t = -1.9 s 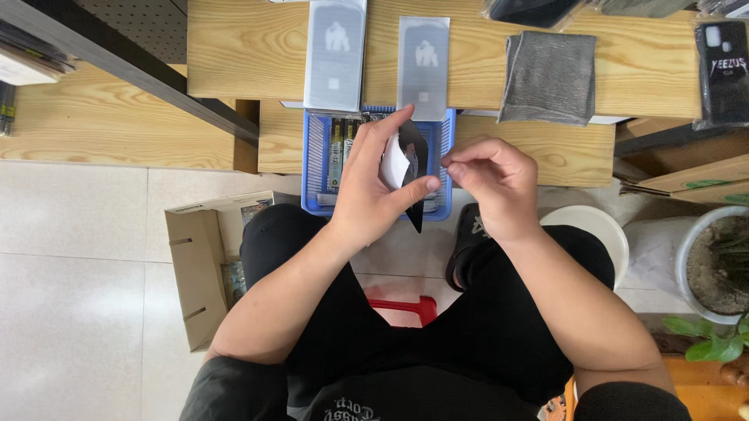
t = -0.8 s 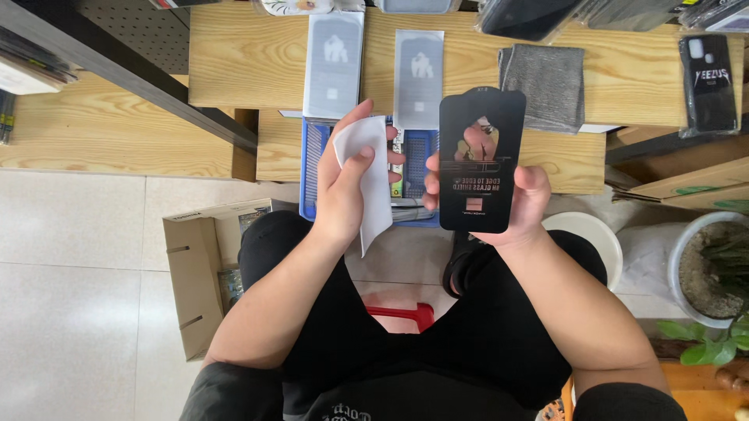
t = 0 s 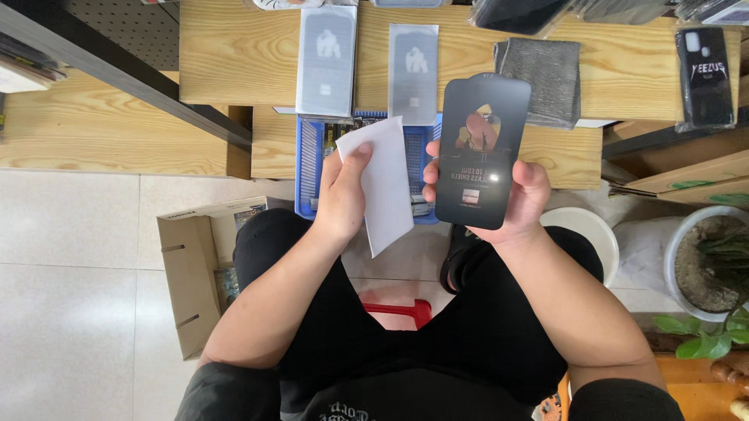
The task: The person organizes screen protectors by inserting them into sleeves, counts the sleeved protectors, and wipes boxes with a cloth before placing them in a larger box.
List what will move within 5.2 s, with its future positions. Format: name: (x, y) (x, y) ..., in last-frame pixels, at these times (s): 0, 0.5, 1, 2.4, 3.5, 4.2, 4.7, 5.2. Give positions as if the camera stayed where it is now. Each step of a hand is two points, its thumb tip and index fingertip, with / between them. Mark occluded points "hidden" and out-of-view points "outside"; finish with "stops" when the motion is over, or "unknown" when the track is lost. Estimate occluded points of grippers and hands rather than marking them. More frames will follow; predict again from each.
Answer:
black glass screen protector: (481, 152) (474, 150) (473, 155) (425, 148) (371, 188) (413, 203) (361, 101) (332, 59)
translucent white sleeve: (383, 185) (393, 179) (396, 175) (406, 184) (371, 188) (413, 203) (361, 101) (332, 59)
left hand: (366, 142)/(389, 158) (377, 156)/(388, 143) (392, 148)/(389, 145) (414, 169)/(410, 163) (339, 117)/(358, 134) (427, 165)/(411, 175) (371, 93)/(344, 37) (322, 51)/(319, 37)
right hand: (524, 171)/(468, 121) (517, 163)/(460, 118) (515, 178)/(458, 128) (423, 180)/(439, 124) (373, 235)/(376, 255) (447, 148)/(434, 165) (466, 94)/(451, 107) (417, 108)/(440, 127)

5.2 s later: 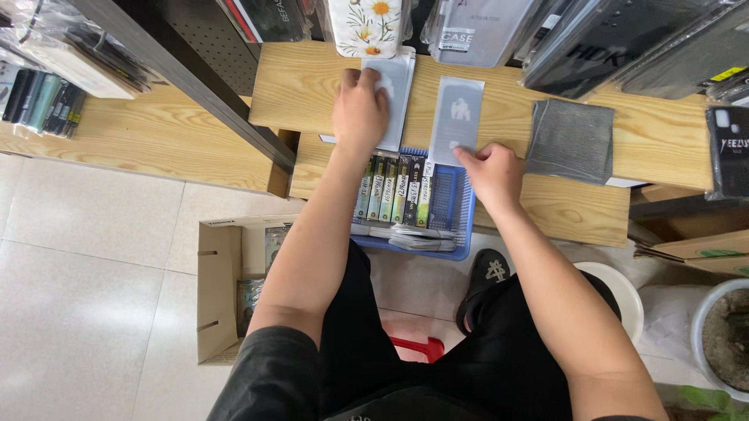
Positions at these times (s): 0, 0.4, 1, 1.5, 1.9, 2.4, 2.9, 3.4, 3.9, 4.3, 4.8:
black glass screen protector: (456, 122) (456, 121) (455, 133) (414, 159) (423, 164) (468, 198) (455, 207) (420, 175) (419, 176) (424, 179) (461, 172)
translucent white sleeve: (456, 122) (456, 121) (455, 133) (414, 159) (423, 164) (468, 198) (455, 207) (420, 175) (419, 176) (424, 179) (461, 172)
left hand: (377, 91)/(376, 79) (411, 105)/(378, 69) (435, 168)/(410, 131) (420, 154)/(440, 141) (432, 161)/(444, 148) (465, 204)/(474, 211) (467, 202)/(476, 200) (430, 166)/(419, 153) (429, 165)/(410, 153) (425, 150)/(417, 153) (390, 137)/(400, 166)
right hand: (456, 149)/(476, 168) (464, 159)/(467, 159) (461, 162)/(461, 169) (453, 206)/(458, 196) (470, 205)/(484, 203) (464, 201)/(486, 209) (471, 196)/(484, 201) (491, 194)/(497, 201) (480, 198)/(486, 201) (464, 203)/(462, 189) (450, 215)/(440, 229)

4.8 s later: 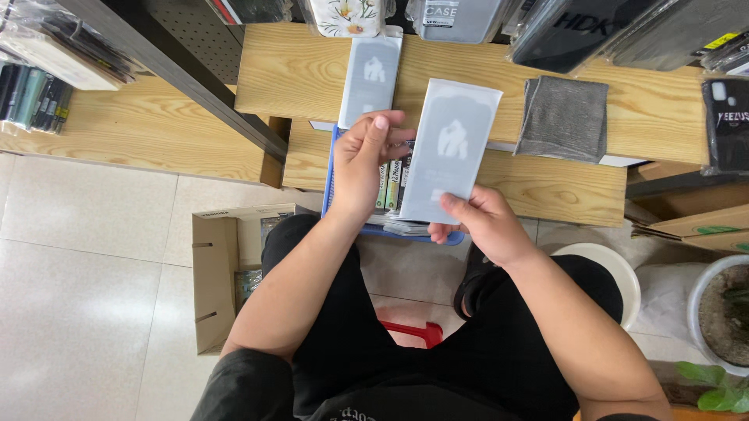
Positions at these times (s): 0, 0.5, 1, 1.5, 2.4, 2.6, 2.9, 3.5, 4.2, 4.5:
black glass screen protector: (449, 152) (448, 141) (443, 145) (553, 159) (439, 220) (435, 213) (430, 209) (401, 181) (434, 214) (427, 206)
translucent white sleeve: (449, 152) (440, 183) (433, 196) (468, 262) (439, 215) (431, 208) (429, 202) (397, 173) (433, 208) (426, 199)
left hand: (378, 119)/(390, 149) (423, 153)/(482, 171) (416, 147)/(480, 178) (462, 217)/(518, 241) (417, 159)/(479, 190) (414, 149)/(469, 171) (410, 158)/(453, 168) (364, 126)/(431, 137) (419, 167)/(465, 180) (409, 150)/(461, 163)
right hand: (442, 198)/(432, 212) (432, 213)/(429, 205) (499, 173)/(470, 143) (652, 104)/(589, 90) (484, 187)/(476, 134) (459, 209)/(458, 145) (449, 220)/(439, 154) (399, 295)/(371, 246) (468, 218)/(443, 166) (456, 229)/(448, 163)

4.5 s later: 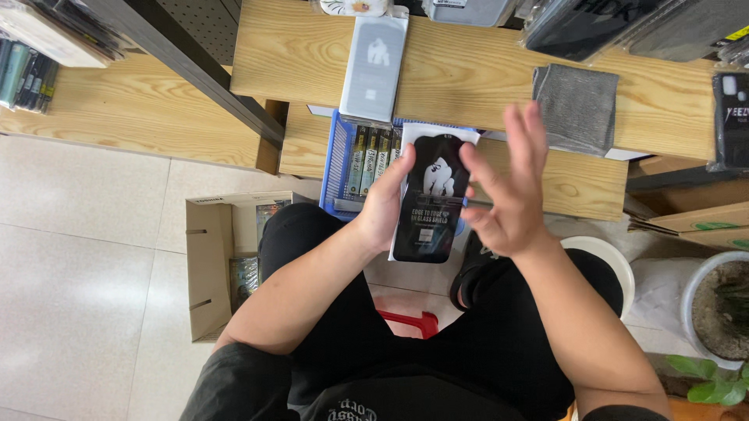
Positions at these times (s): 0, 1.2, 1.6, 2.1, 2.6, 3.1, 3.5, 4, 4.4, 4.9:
black glass screen protector: (432, 199) (439, 204) (436, 200) (447, 216) (447, 212) (437, 198) (438, 193) (407, 165) (375, 140) (382, 143)
translucent white sleeve: (431, 191) (434, 196) (431, 196) (441, 209) (441, 205) (429, 195) (429, 191) (399, 162) (364, 140) (370, 152)
left hand: (415, 139)/(468, 154) (425, 145)/(475, 170) (425, 139)/(469, 156) (443, 162)/(478, 210) (440, 161)/(483, 177) (409, 153)/(471, 174) (416, 139)/(468, 158) (372, 115)/(435, 123) (321, 96)/(399, 91) (325, 104)/(361, 73)
right hand: (462, 223)/(456, 154) (479, 216)/(468, 143) (433, 250)/(407, 198) (473, 223)/(450, 157) (458, 218)/(448, 153) (481, 199)/(479, 132) (475, 194)/(475, 124) (455, 218)/(440, 154) (441, 241)/(418, 180) (415, 267)/(394, 213)

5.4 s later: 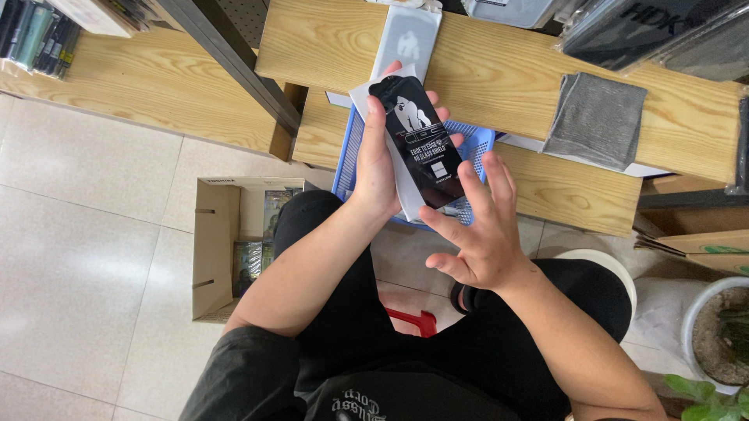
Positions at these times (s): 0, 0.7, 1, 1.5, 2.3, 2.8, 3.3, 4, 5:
black glass screen protector: (419, 143) (399, 135) (398, 136) (401, 139) (439, 163) (473, 212) (480, 187) (551, 190) (548, 188)
translucent white sleeve: (400, 150) (393, 141) (392, 141) (396, 144) (417, 162) (465, 190) (466, 170) (445, 172) (449, 170)
left hand: (371, 101)/(398, 68) (342, 87)/(386, 61) (342, 87)/(385, 61) (346, 92)/(387, 68) (429, 125)/(445, 96) (496, 241)/(509, 156) (506, 218)/(489, 120) (448, 138)/(469, 151) (447, 134)/(457, 155)
right hand: (436, 266)/(421, 212) (463, 248)/(450, 189) (461, 245)/(451, 187) (463, 249)/(453, 189) (441, 287)/(420, 233) (510, 239)/(490, 175) (495, 189)/(498, 129) (630, 173)/(544, 121) (621, 154)/(522, 153)

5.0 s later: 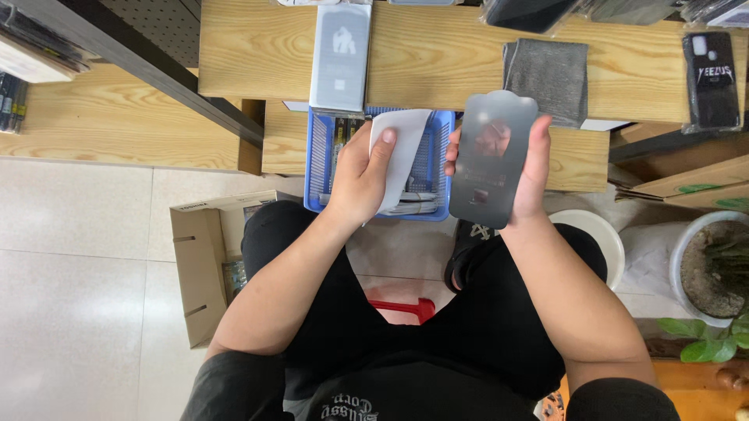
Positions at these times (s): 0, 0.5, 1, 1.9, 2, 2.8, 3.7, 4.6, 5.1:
black glass screen protector: (491, 160) (494, 160) (521, 136) (426, 171) (423, 176) (385, 173) (431, 184) (399, 162) (451, 107)
translucent white sleeve: (397, 159) (404, 161) (412, 148) (420, 181) (420, 182) (385, 173) (431, 184) (399, 162) (451, 107)
left hand: (386, 124)/(404, 142) (399, 129)/(403, 142) (414, 149)/(403, 164) (431, 158)/(434, 160) (430, 157)/(434, 163) (341, 93)/(370, 108) (435, 156)/(423, 171) (372, 101)/(393, 127) (425, 160)/(425, 152)
right hand: (551, 115)/(462, 130) (561, 128)/(461, 131) (597, 125)/(582, 61) (449, 148)/(438, 121) (446, 150)/(441, 118) (370, 209)/(366, 234) (454, 143)/(448, 156) (397, 187)/(392, 201) (444, 135)/(431, 151)

